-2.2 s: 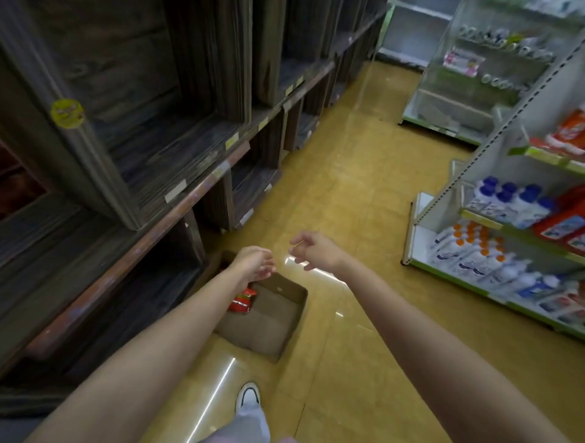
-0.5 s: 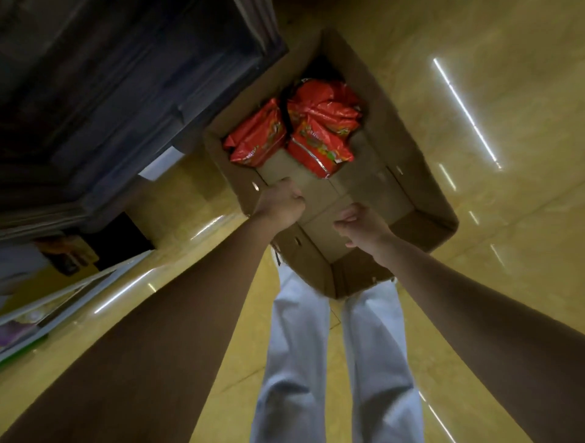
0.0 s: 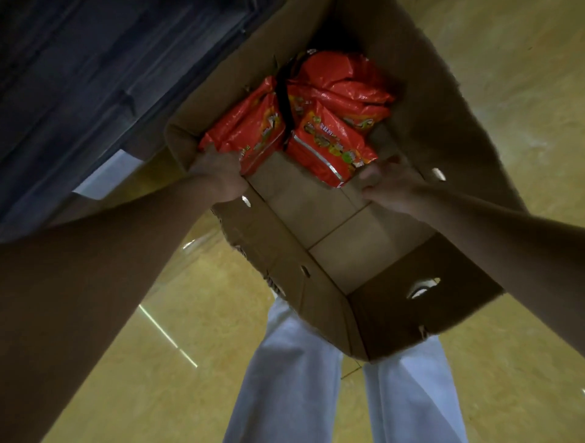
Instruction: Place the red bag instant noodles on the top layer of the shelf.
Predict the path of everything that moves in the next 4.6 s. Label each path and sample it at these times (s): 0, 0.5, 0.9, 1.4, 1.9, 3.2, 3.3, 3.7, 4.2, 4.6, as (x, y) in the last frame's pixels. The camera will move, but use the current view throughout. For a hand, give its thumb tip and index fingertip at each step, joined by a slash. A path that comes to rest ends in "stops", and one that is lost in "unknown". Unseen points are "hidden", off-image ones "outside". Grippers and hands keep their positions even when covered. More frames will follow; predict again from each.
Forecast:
red instant noodle bag: (257, 135) (270, 140) (294, 149) (473, 160) hidden hidden hidden hidden hidden hidden
red instant noodle bag: (329, 146) (319, 152) (333, 173) (387, 237) (503, 238) hidden hidden hidden hidden hidden
left hand: (241, 179)/(237, 160) (247, 167)/(250, 159) (289, 198)/(274, 188) (440, 226)/(417, 234) outside unknown
right hand: (355, 189)/(356, 185) (316, 196)/(329, 181) (347, 189)/(343, 181) (391, 263)/(412, 206) outside unknown

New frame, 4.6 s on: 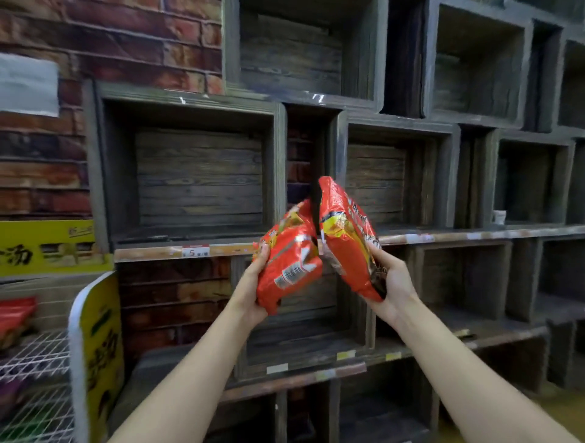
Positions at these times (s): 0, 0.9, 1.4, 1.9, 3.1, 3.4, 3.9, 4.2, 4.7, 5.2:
red instant noodle bag: (289, 258) (187, 343) (91, 361) outside outside outside outside (35, 287) (66, 294) (69, 293)
red instant noodle bag: (350, 239) (221, 296) (155, 309) (41, 351) outside (20, 328) (67, 325) (80, 323) (92, 333) (88, 326)
left hand: (272, 246)/(294, 253) (138, 296)/(184, 315) (79, 327)/(89, 337) outside outside outside outside (17, 304)/(20, 308) (49, 298)/(55, 306) (46, 288)/(47, 290)
right hand: (363, 242)/(344, 245) (231, 291)/(239, 292) (137, 295)/(153, 298) outside/(9, 338) outside outside/(11, 306) (33, 303)/(44, 305) (43, 303)/(57, 305) (71, 319)/(88, 312) (58, 314)/(74, 309)

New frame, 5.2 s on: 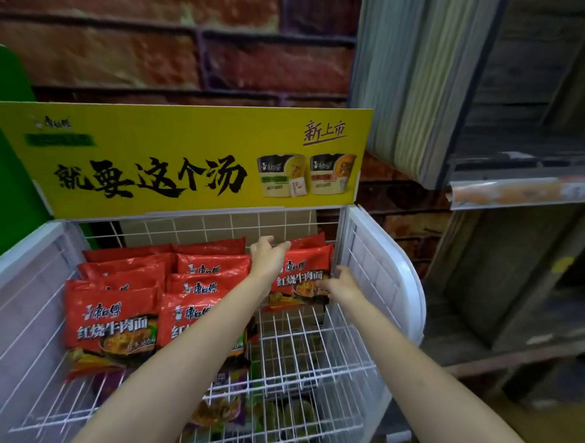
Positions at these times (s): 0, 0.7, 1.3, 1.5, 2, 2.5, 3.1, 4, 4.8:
red instant noodle bag: (300, 276) (309, 283) stops
left hand: (288, 240)/(273, 236) (430, 305)/(434, 310) outside outside outside outside outside outside outside
right hand: (313, 282)/(323, 270) (432, 332)/(424, 336) outside outside outside outside outside outside outside

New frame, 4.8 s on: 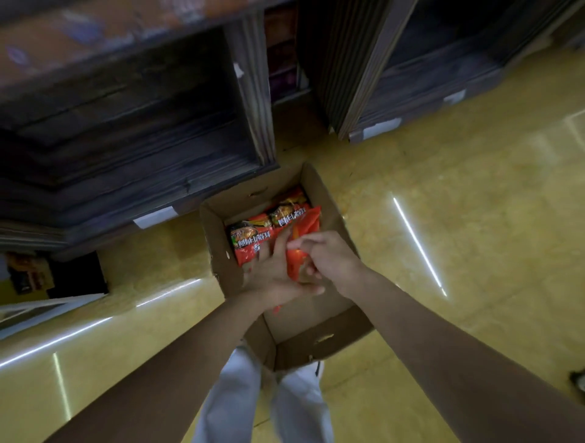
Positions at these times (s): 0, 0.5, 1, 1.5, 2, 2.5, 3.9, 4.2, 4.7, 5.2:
red instant noodle bag: (300, 247) (236, 279) hidden hidden hidden hidden hidden hidden hidden hidden
red instant noodle bag: (309, 224) (166, 250) hidden hidden hidden hidden hidden hidden hidden hidden
left hand: (323, 287)/(289, 226) (241, 292)/(212, 260) unknown
right hand: (301, 242)/(286, 248) (285, 277)/(284, 227) unknown

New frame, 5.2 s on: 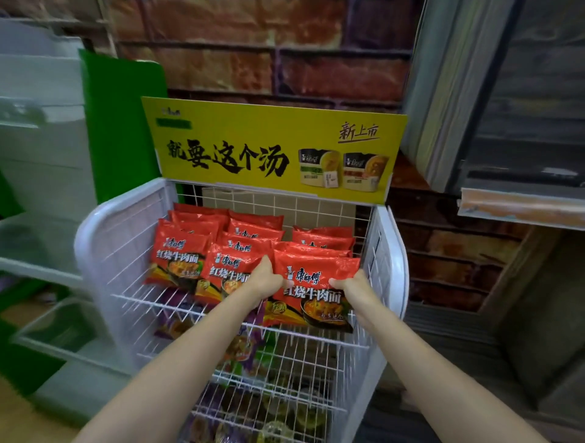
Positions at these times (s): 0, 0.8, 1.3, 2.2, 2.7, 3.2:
red instant noodle bag: (309, 250) (318, 252) (328, 254) (328, 254) hidden hidden
left hand: (297, 283)/(274, 259) (292, 256)/(288, 237) (324, 228)/(321, 220) outside outside outside
right hand: (327, 281)/(338, 271) (333, 277)/(345, 273) (334, 264)/(347, 257) outside outside outside

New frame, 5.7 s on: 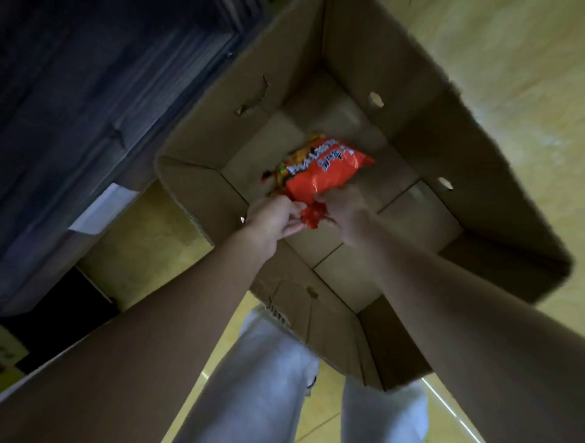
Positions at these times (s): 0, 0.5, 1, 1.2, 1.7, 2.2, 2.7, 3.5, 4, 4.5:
red instant noodle bag: (311, 212) (406, 282) outside hidden hidden hidden hidden hidden hidden hidden
red instant noodle bag: (320, 169) (487, 198) hidden hidden hidden hidden hidden hidden hidden hidden
left hand: (304, 211)/(303, 204) (401, 216)/(396, 218) outside unknown
right hand: (323, 197)/(321, 195) (439, 237)/(438, 221) unknown

